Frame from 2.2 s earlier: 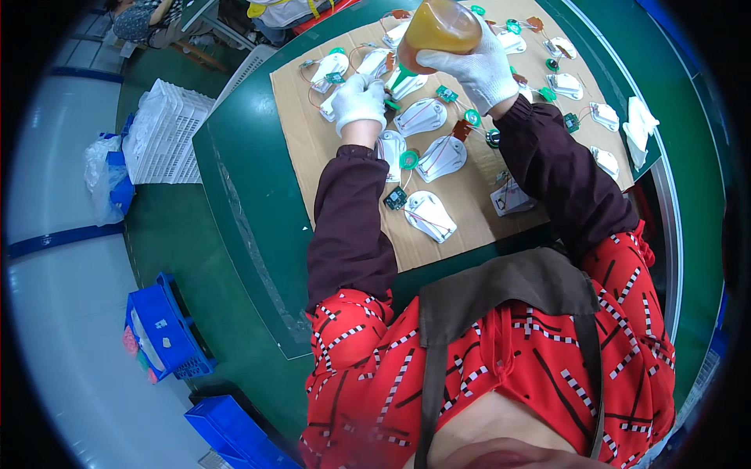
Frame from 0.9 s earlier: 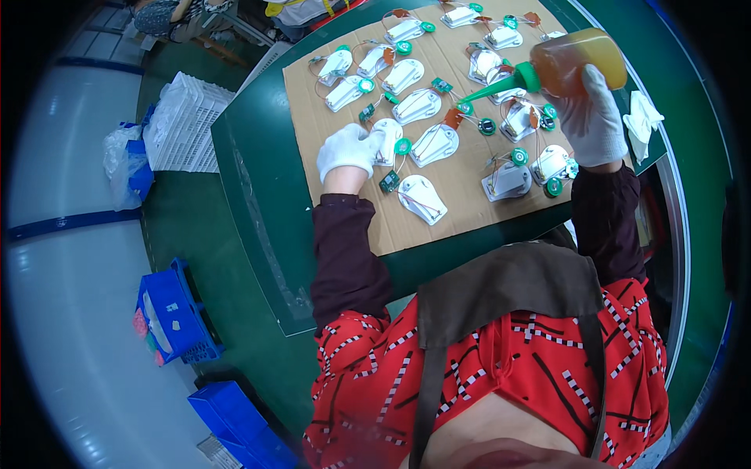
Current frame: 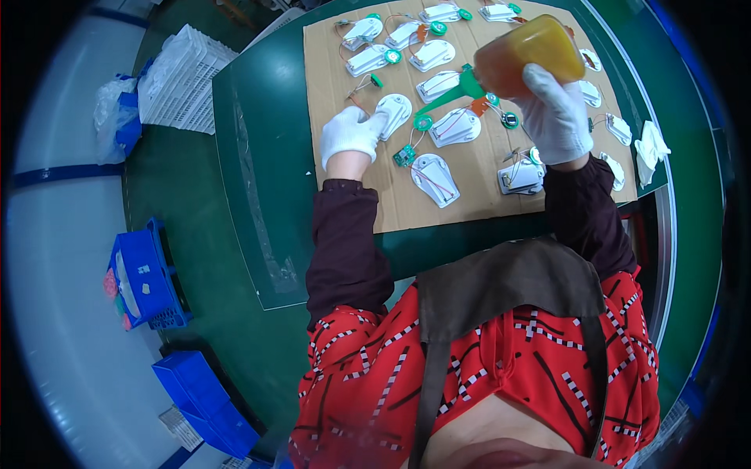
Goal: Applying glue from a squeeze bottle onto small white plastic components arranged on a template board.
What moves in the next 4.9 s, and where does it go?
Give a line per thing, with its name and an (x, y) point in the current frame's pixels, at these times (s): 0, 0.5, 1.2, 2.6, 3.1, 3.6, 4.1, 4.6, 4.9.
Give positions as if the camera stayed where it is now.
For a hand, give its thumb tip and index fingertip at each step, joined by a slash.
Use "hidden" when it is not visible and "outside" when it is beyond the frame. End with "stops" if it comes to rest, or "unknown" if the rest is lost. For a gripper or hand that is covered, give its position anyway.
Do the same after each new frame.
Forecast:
amber glue squeeze bottle with green nozzle: (524, 59) (433, 56) (400, 80) (403, 91) (408, 91) (490, 47) (639, 62) (589, 60) (507, 46)
white plastic component with wired boards: (391, 115) (385, 112) (381, 120) (380, 124) (377, 126) (388, 115) hidden hidden hidden
left hand: (380, 119)/(364, 122) (359, 112)/(363, 114) (357, 117)/(359, 120) (359, 118)/(358, 121) (360, 118)/(359, 123) (367, 114)/(361, 119) (451, 68)/(440, 64) (422, 66)/(419, 67) (415, 74)/(416, 73)
right hand: (535, 69)/(524, 42) (426, 76)/(433, 47) (385, 112)/(398, 59) (386, 128)/(403, 66) (394, 127)/(406, 67) (500, 51)/(486, 33) (657, 65)/(642, 48) (589, 63)/(595, 41) (486, 68)/(504, 23)

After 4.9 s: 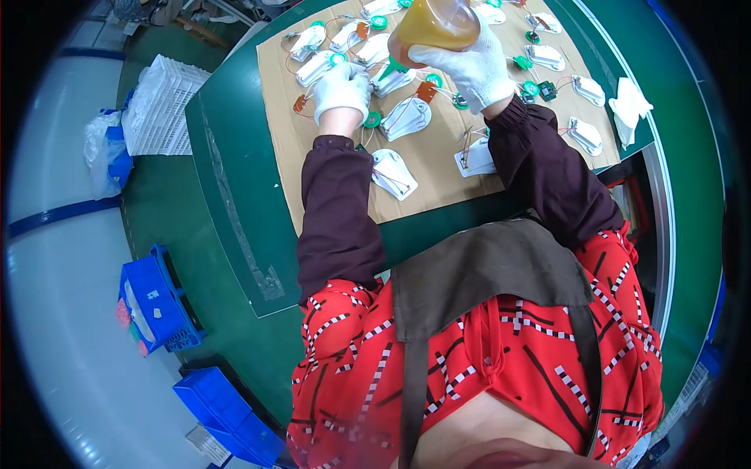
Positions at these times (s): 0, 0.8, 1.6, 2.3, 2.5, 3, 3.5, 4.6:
amber glue squeeze bottle with green nozzle: (435, 28) (414, 36) (425, 37) (546, 27) (636, 47) (606, 57) (488, 75) (457, 87)
left hand: (362, 76)/(364, 75) (362, 80)/(361, 77) (360, 80)/(356, 77) (346, 74)/(340, 70) (369, 70)/(359, 69) (399, 92)/(392, 89) (370, 104)/(370, 95) (370, 109)/(369, 108)
right hand: (414, 58)/(429, 5) (393, 68)/(398, 23) (409, 58)/(419, 25) (566, 36)/(546, 7) (659, 69)/(632, 30) (624, 66)/(608, 39) (474, 92)/(490, 56) (443, 117)/(458, 66)

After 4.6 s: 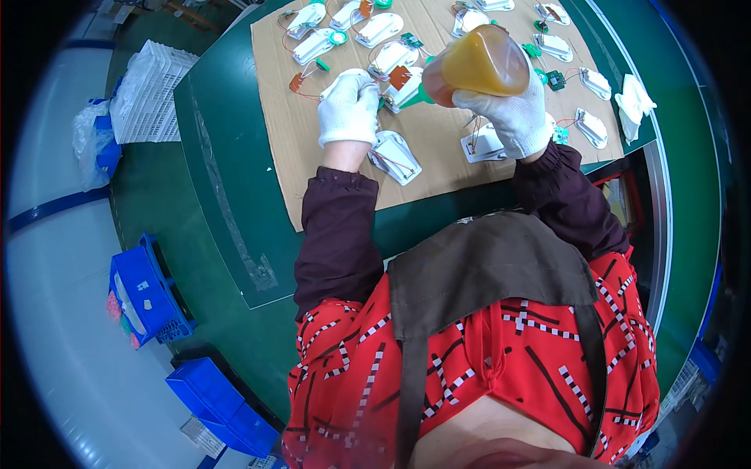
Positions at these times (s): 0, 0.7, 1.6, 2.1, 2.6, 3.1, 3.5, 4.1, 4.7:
amber glue squeeze bottle with green nozzle: (474, 68) (465, 71) (635, 82) (654, 96) (584, 75) (483, 111) (459, 129) (461, 152) (463, 135)
white plastic component with wired boards: (395, 157) (395, 157) (399, 152) (370, 157) (380, 145) (404, 143) stops
left hand: (371, 88)/(369, 86) (364, 86)/(363, 77) (382, 162)/(387, 153) (359, 168)/(357, 165) (376, 176)/(360, 167) (392, 167)/(382, 158) (381, 166)/(380, 158) (380, 170)/(378, 170) (380, 171)/(378, 171)
right hand: (457, 99)/(475, 46) (444, 107)/(465, 44) (655, 97)/(631, 64) (669, 112)/(649, 77) (605, 84)/(581, 53) (474, 135)/(476, 78) (444, 165)/(460, 91) (445, 186)/(465, 111) (450, 167)/(463, 100)

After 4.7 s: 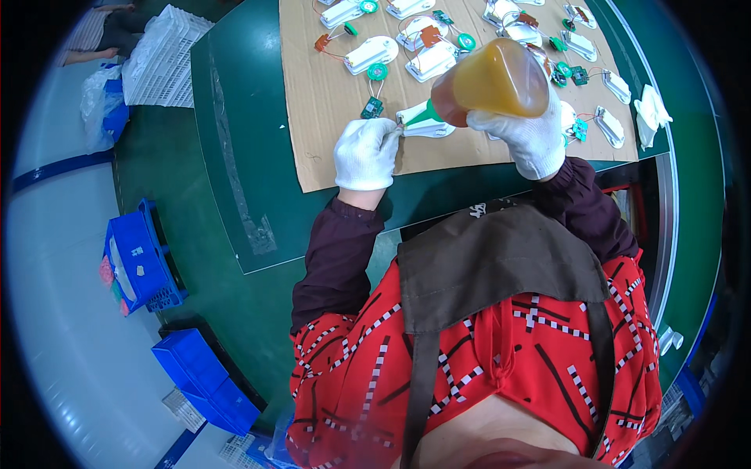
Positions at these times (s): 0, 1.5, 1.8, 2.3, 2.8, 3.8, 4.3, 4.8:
amber glue squeeze bottle with green nozzle: (489, 83) hidden outside hidden (701, 113) hidden hidden hidden
cardboard sheet carrying white components: (455, 68) (455, 68) (455, 68) (455, 68) (455, 68) (473, 55) (467, 46) (479, 56)
white plastic component with wired boards: (421, 33) (421, 33) (421, 33) (421, 33) (421, 33) (424, 33) (424, 31) (437, 39)
white plastic component with wired boards: (431, 61) (431, 61) (431, 61) (431, 61) (431, 61) (433, 61) (432, 60) (446, 68)
left hand: (395, 132)/(392, 130) (395, 133)/(384, 113) (349, 127)/(332, 110) (272, 189)/(262, 182) (316, 106)/(312, 102) (317, 59)/(310, 61) (312, 57)/(305, 60) (317, 73)/(316, 74)

